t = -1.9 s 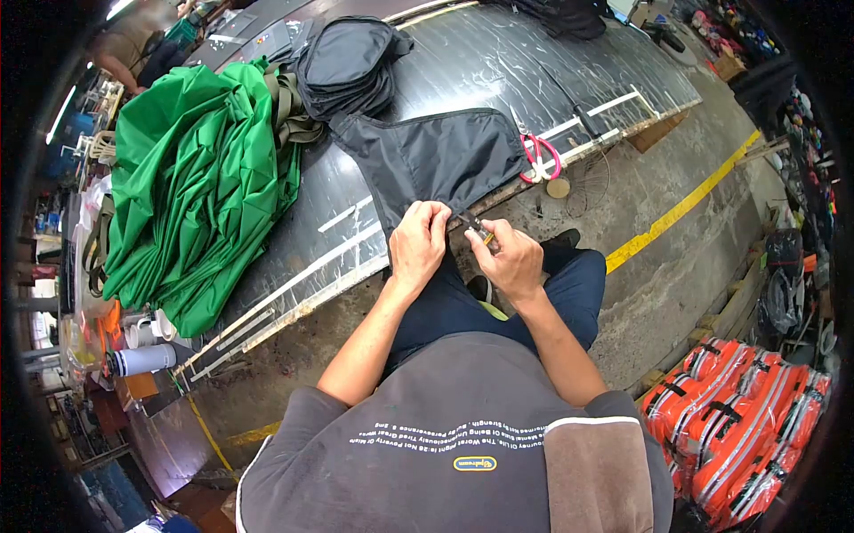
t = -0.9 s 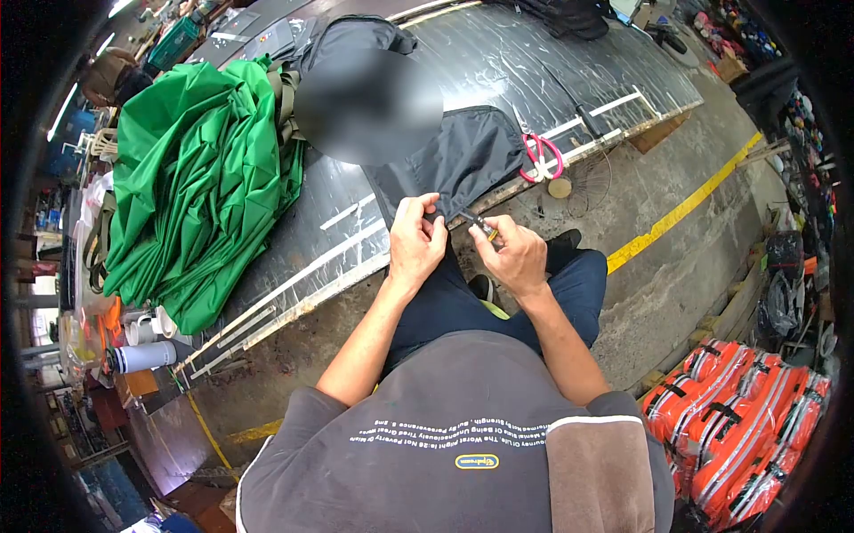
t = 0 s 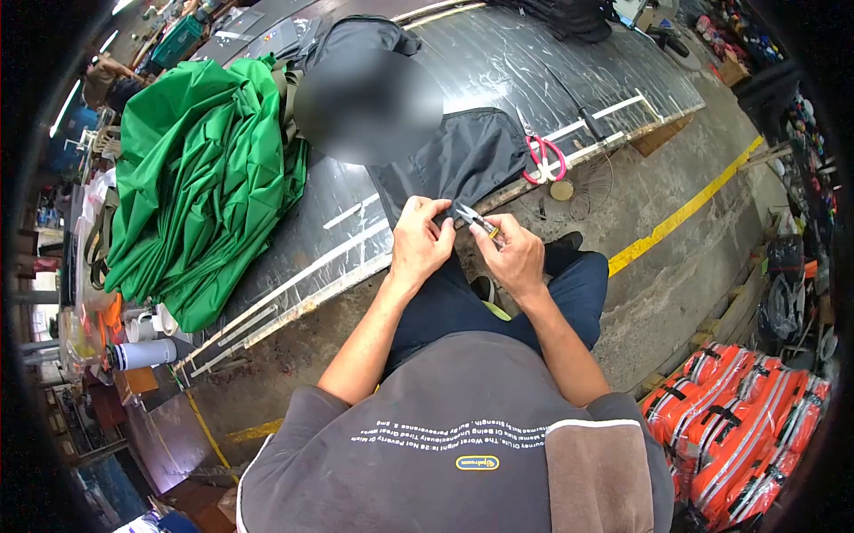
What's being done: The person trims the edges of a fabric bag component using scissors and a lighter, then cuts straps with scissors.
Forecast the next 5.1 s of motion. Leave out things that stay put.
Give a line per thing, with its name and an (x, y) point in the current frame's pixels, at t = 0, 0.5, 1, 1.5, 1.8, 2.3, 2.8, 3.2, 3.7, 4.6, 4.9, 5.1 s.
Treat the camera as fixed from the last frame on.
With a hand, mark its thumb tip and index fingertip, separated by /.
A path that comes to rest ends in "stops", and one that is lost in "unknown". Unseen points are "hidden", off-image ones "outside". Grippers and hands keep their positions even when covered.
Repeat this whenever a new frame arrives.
black fabric bag panel: (450, 163) (449, 162) (437, 156) (437, 156) (437, 156) (436, 157) (438, 156) (438, 156) (445, 142) (456, 151) (453, 145) (452, 145)
small yellow thread snips: (480, 223) (484, 227) (479, 231) (477, 231) (490, 228) (484, 218) (497, 219) (501, 216) (485, 216) (490, 212) (477, 198) (485, 205)
left hand: (447, 222)/(446, 203) (443, 214)/(446, 204) (448, 213)/(444, 213) (445, 214)/(443, 210) (447, 221)/(441, 202) (448, 221)/(443, 200) (460, 217)/(454, 210) (455, 209)/(456, 204) (441, 188)/(445, 182) (442, 184)/(445, 173) stops
right hand: (476, 230)/(490, 225) (480, 234)/(494, 229) (476, 236)/(489, 232) (475, 237)/(488, 234) (484, 232)/(496, 226) (489, 221)/(491, 221) (493, 224)/(504, 220) (493, 223)/(507, 212) (471, 220)/(487, 208) (474, 215)/(492, 205) (468, 210)/(487, 199) (466, 208)/(485, 198)

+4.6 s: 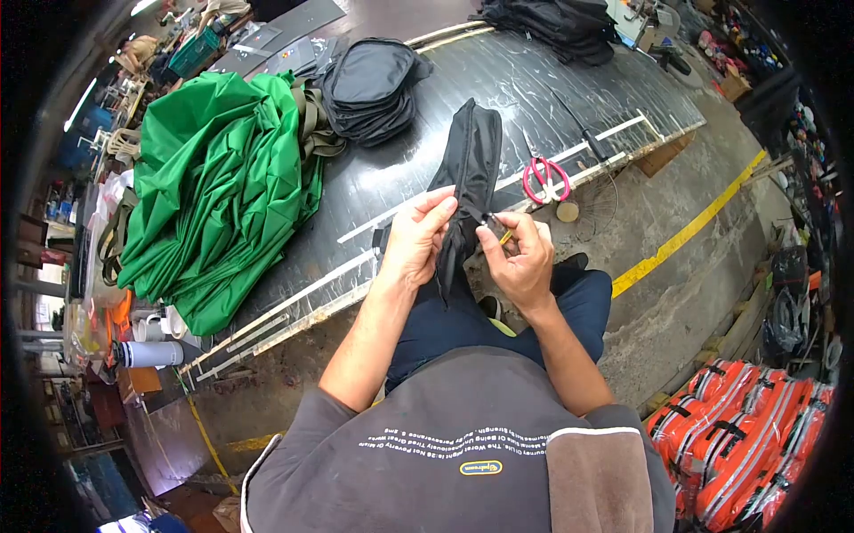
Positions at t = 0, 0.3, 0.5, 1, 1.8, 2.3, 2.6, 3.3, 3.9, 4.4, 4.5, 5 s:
black fabric bag panel: (466, 171) (464, 164) (463, 165) (460, 163) (461, 164) (423, 155) (416, 169) (416, 166) (415, 168) (422, 170) (438, 181) (420, 193)
small yellow thread snips: (496, 228) (485, 214) (492, 221) (484, 218) (488, 225) (460, 225) (509, 231) (473, 217) (466, 217) (520, 219) (535, 215) (525, 228)
left hand: (453, 201)/(455, 191) (452, 202)/(454, 191) (452, 202)/(452, 192) (452, 203)/(452, 193) (455, 203)/(455, 196) (450, 207)/(447, 202) (449, 221)/(438, 202) (442, 203)/(438, 200) (446, 205)/(444, 205) (449, 223)/(455, 209) (441, 235)/(453, 225) (486, 271)/(483, 251)
right hand: (482, 230)/(499, 221) (477, 225)/(494, 216) (475, 224)/(493, 214) (477, 226)/(494, 217) (474, 225)/(490, 217) (471, 228)/(461, 228) (503, 243)/(505, 241) (471, 222)/(484, 219) (463, 222)/(476, 218) (504, 215)/(522, 211) (519, 213)/(537, 214) (504, 231)/(517, 230)

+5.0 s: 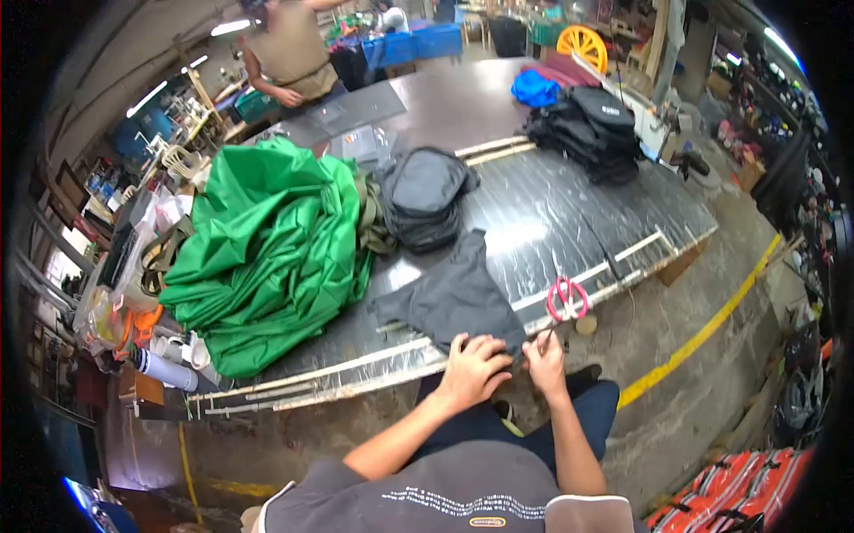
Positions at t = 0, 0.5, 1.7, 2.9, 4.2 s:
black fabric bag panel: (456, 301) (458, 288) (388, 170) (365, 176) (365, 176)
small yellow thread snips: (544, 341) (512, 357) (595, 274) (605, 254) (610, 256)
long black strap: hidden (503, 151) (503, 151) (503, 151) (466, 294)
left hand: (506, 375)/(506, 359) (484, 331)/(481, 330) (332, 183)/(330, 165) (526, 211)/(521, 202) (452, 346)/(450, 337)
right hand: (526, 342)/(537, 343) (495, 358)/(496, 355) (587, 270)/(597, 259) (601, 250)/(616, 245) (601, 252)/(609, 246)

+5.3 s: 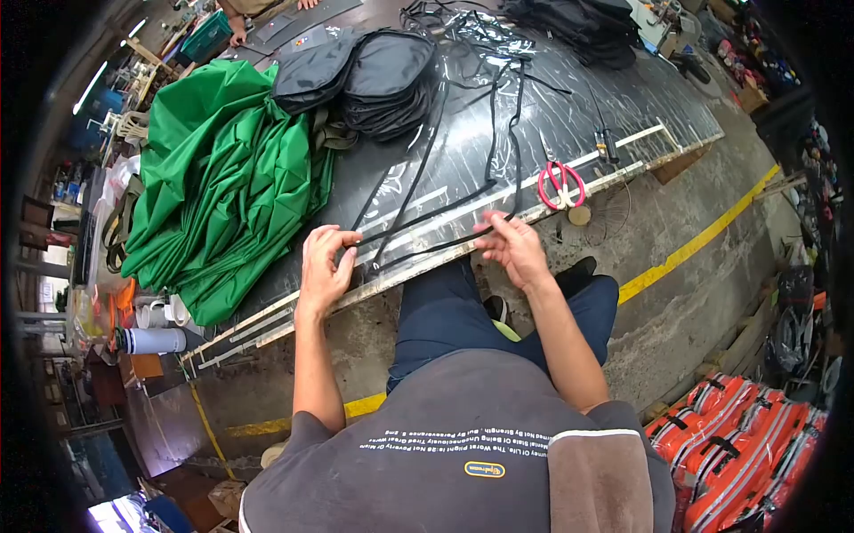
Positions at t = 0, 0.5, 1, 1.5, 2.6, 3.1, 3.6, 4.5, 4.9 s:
pink-handled scissors: (556, 176) (556, 176) (556, 176) (556, 176) (556, 176) (556, 176) (556, 176) (595, 203) (592, 227)
long black strap: (427, 220) (429, 197) (441, 190) (463, 201) (396, 188) (455, 114) (403, 181) (467, 160) (447, 199)
left hand: (350, 252)/(355, 243) (351, 229)/(348, 204) (391, 223)/(395, 204) (450, 239)/(459, 231) (471, 229)/(469, 201) (468, 224)/(463, 195) (294, 170)/(301, 173) (491, 192)/(516, 166) (513, 227)/(552, 210)
right hand: (496, 217)/(482, 215) (538, 174)/(528, 163) (543, 167)/(532, 154) (521, 173)/(502, 174) (530, 106)/(538, 95) (487, 101)/(479, 97) (439, 256)/(433, 244) (579, 205)/(580, 202) (566, 224)/(583, 213)

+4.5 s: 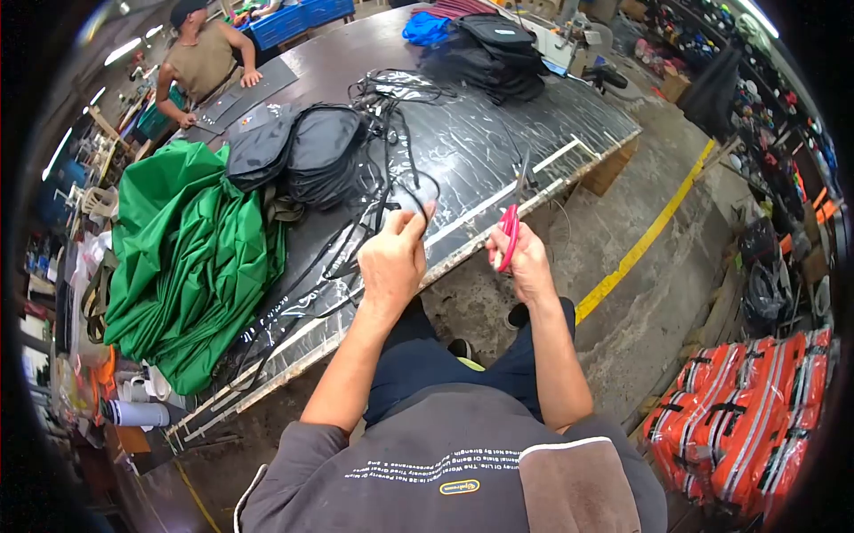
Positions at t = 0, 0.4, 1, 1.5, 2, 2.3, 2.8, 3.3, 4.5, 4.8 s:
pink-handled scissors: (511, 224) (510, 244) (512, 266) (497, 288) (487, 277) (484, 261) (480, 249) (531, 215) (494, 292) (490, 291)
long black strap: (387, 211) (378, 246) (432, 294) (447, 266) (451, 268) (448, 250) (442, 229) (457, 234) (427, 241) (428, 251)
left hand: (413, 233)/(429, 207) (440, 261)/(469, 237) (468, 235)/(476, 240) (463, 214)/(468, 225) (468, 220)/(466, 230) (466, 209)/(463, 218) (458, 194)/(457, 205) (448, 208)/(452, 218) (454, 238)/(478, 215) (459, 255)/(485, 232)
right hand: (495, 228)/(498, 227) (485, 247)/(500, 235) (480, 277)/(495, 255) (487, 292)/(488, 287) (475, 277)/(476, 283) (472, 258)/(474, 268) (467, 246)/(472, 256) (498, 214)/(504, 212) (485, 297)/(490, 309) (480, 296)/(487, 308)

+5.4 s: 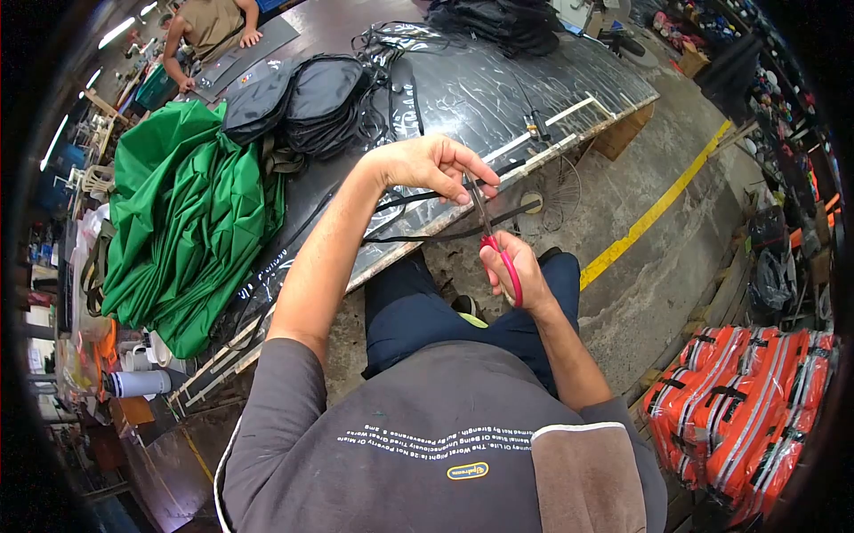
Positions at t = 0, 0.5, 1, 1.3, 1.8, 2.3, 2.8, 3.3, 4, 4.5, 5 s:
pink-handled scissors: (491, 241) (511, 237) (533, 199) (535, 193) (540, 181) (501, 221) (493, 244) (497, 246) (490, 232) stops
long black strap: (430, 196) (420, 189) (446, 213) (454, 209) (491, 185) (422, 183) (426, 190) (433, 200) (443, 195) stops
left hand: (465, 205)/(494, 182) (455, 195)/(484, 172) (463, 187)/(480, 176) (467, 166)/(480, 146) (485, 190)/(496, 175) (439, 167)/(468, 156) (447, 179)/(478, 160) (460, 193)/(486, 173) (466, 191)/(489, 176) stops
right hand: (479, 248)/(486, 260) (487, 242)/(500, 240) (502, 193)/(502, 187) (506, 186)/(507, 181) (510, 173)/(517, 170) (488, 228)/(496, 233) (482, 253)/(491, 261) (487, 254)/(494, 266) (486, 236)/(484, 247) stops

